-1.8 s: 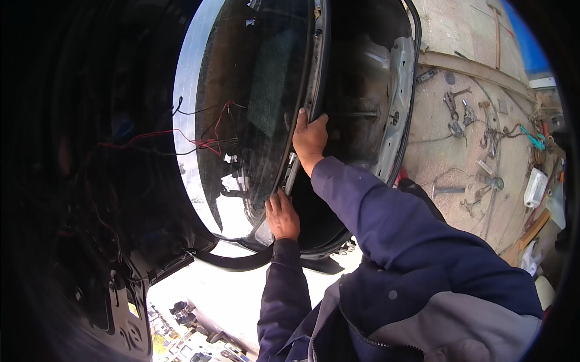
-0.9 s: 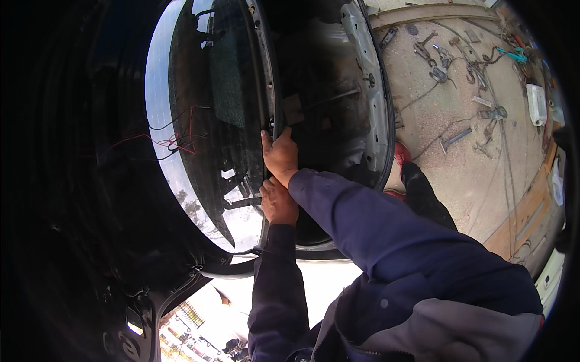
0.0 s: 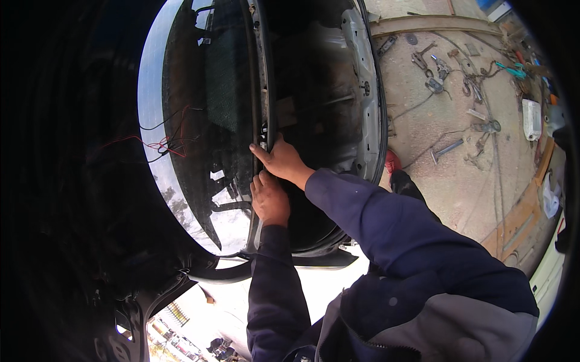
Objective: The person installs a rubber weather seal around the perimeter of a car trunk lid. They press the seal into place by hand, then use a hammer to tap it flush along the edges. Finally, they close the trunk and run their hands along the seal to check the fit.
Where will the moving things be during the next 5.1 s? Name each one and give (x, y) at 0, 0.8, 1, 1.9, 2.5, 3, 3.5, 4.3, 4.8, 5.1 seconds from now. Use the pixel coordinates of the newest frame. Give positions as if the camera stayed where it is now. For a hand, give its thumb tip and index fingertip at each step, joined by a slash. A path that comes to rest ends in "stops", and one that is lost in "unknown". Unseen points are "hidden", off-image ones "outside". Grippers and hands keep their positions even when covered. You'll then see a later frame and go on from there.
black rubber weather seal: (273, 118) (270, 115) (269, 113) (269, 117) (299, 246) (287, 241) (297, 242) (268, 207) (292, 247) (298, 246)
left hand: (275, 176)/(266, 174) (270, 161)/(265, 163) (270, 161)/(262, 168) (277, 169)/(261, 169) (274, 242)/(263, 233) (273, 221)/(260, 207) (273, 225)/(258, 211) (269, 228)/(268, 222) (270, 225)/(264, 216) (272, 224)/(263, 214)
right hand: (251, 147)/(272, 141) (257, 141)/(269, 144) (254, 141)/(271, 144) (260, 142)/(273, 145) (313, 246)/(310, 237) (306, 251)/(301, 241) (296, 228)/(300, 214) (262, 182)/(271, 186) (302, 237)/(314, 232) (321, 251)/(319, 239)

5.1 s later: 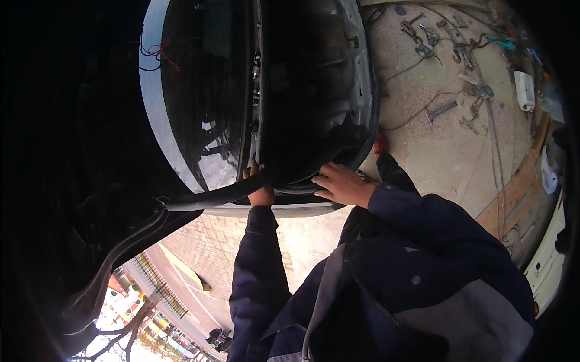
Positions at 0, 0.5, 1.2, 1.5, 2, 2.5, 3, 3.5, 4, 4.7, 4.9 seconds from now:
black rubber weather seal: (292, 190) (296, 183) (299, 173) (303, 162) (310, 157) (273, 148) (279, 146) (321, 169) (323, 182) stops
left hand: (264, 169)/(255, 159) (267, 165)/(258, 151) (282, 204)/(265, 197) (292, 219)/(284, 214) (302, 204)/(293, 199) (296, 163)/(279, 162) (294, 160)/(282, 160) (285, 169)/(267, 169) (301, 190)/(300, 175) (304, 187)/(297, 176) (315, 161)/(307, 174)
right hand: (317, 193)/(315, 180) (321, 184)/(322, 177) (319, 177)/(324, 167) (326, 167)/(333, 156) (330, 164)/(338, 152) (304, 134)/(312, 128) (268, 135)/(277, 131) (343, 165)/(340, 148) (349, 181)/(338, 168) (342, 182)/(330, 170) (342, 182)/(330, 170)

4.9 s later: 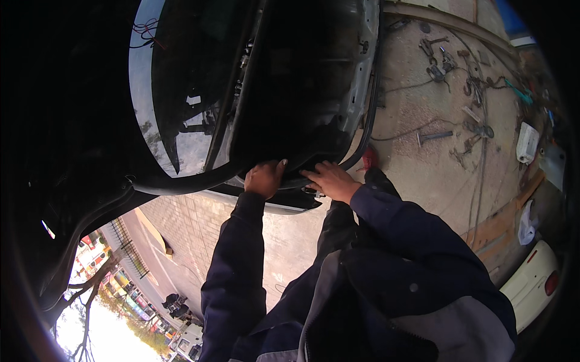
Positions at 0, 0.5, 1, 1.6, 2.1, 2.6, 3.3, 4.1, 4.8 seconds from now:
black rubber weather seal: (292, 184) (297, 187) (309, 190) (316, 195) (317, 203) (318, 199) (338, 188) (341, 186) (339, 183)
left hand: (286, 161)/(277, 171) (283, 164)/(277, 171) (284, 166)/(280, 171) (286, 171)/(282, 173) stops
right hand: (310, 186)/(301, 171) (313, 187)/(306, 170) (332, 163)/(328, 173) (334, 164)/(324, 172) (336, 166)/(327, 168) (340, 166)/(329, 175) (359, 134)/(364, 126) (361, 137)/(364, 134) (359, 130)/(363, 135)

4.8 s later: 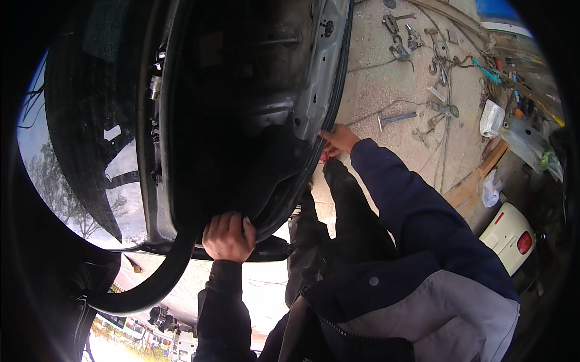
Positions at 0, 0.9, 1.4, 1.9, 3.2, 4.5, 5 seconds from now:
black rubber weather seal: (299, 188) (309, 178) (308, 162) (313, 136) hidden hidden hidden
left hand: (244, 219)/(239, 217) (246, 219)/(240, 218) (241, 210)/(236, 215) (232, 207)/(229, 215) unknown
right hand: (319, 129)/(323, 133) (325, 108)/(331, 104) (340, 118)/(349, 113) (398, 129)/(395, 133) unknown

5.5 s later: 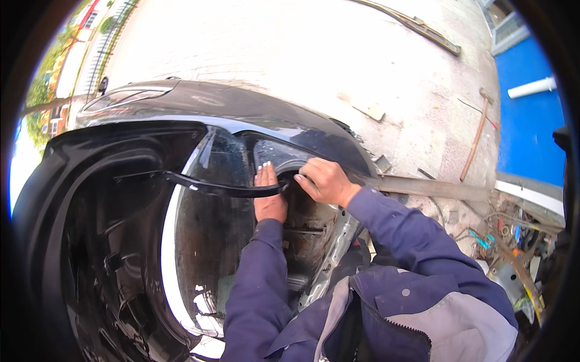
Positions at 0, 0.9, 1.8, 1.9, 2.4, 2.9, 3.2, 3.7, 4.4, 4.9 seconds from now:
black rubber weather seal: (288, 167) (314, 163) (327, 170) (325, 173) (334, 183) (327, 188) (327, 192) (325, 192) (329, 194) (333, 179)
left hand: (276, 187)/(268, 163) (274, 185)/(268, 161) (316, 137)/(309, 134) (320, 140)/(314, 137) (322, 141)/(310, 139) (322, 142)/(311, 141) (323, 144)/(313, 144) (326, 145)/(315, 143) (329, 145)/(321, 144) (331, 143)/(323, 140)
right hand: (301, 178)/(309, 177) (342, 187)/(352, 184) (334, 187)/(343, 181) (333, 190)/(342, 184) (354, 203)/(360, 199) (351, 201)/(352, 200) (356, 200)/(355, 201) (351, 203)/(351, 196) (345, 200)/(351, 197) (346, 191)/(355, 186)

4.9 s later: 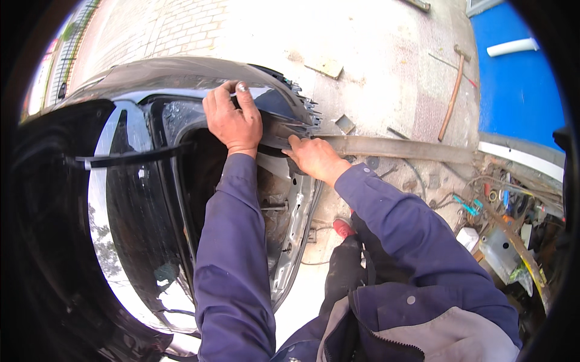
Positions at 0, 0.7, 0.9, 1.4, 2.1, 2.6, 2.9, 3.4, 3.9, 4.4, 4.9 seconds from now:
black rubber weather seal: (274, 141) (256, 127) (287, 136) (288, 121) (304, 118) (303, 116) (295, 105) (299, 110) stops
dark gray felt trunk liner panel: (276, 154) (276, 154) (276, 154) (276, 154) (286, 158) (285, 151) (279, 153) (266, 148) (279, 148) stops
left hand: (242, 87)/(234, 87) (286, 134)/(254, 126) (279, 131)/(254, 124) (306, 159)/(279, 151) (317, 161)/(289, 156) (311, 157)/(285, 150) (306, 144)/(278, 137) (288, 139)/(277, 133) (295, 147)/(279, 135) (322, 158)/(292, 143) (322, 161)/(295, 144)
right hand: (286, 153)/(298, 146) (289, 145)/(297, 138) (297, 148)/(300, 138) (302, 141)/(307, 134) (310, 139)/(318, 131) (310, 138)/(315, 135) (309, 136)/(311, 131) (309, 138)/(312, 133) (309, 135)/(315, 132) (321, 130)/(325, 120) (315, 113)/(302, 87)

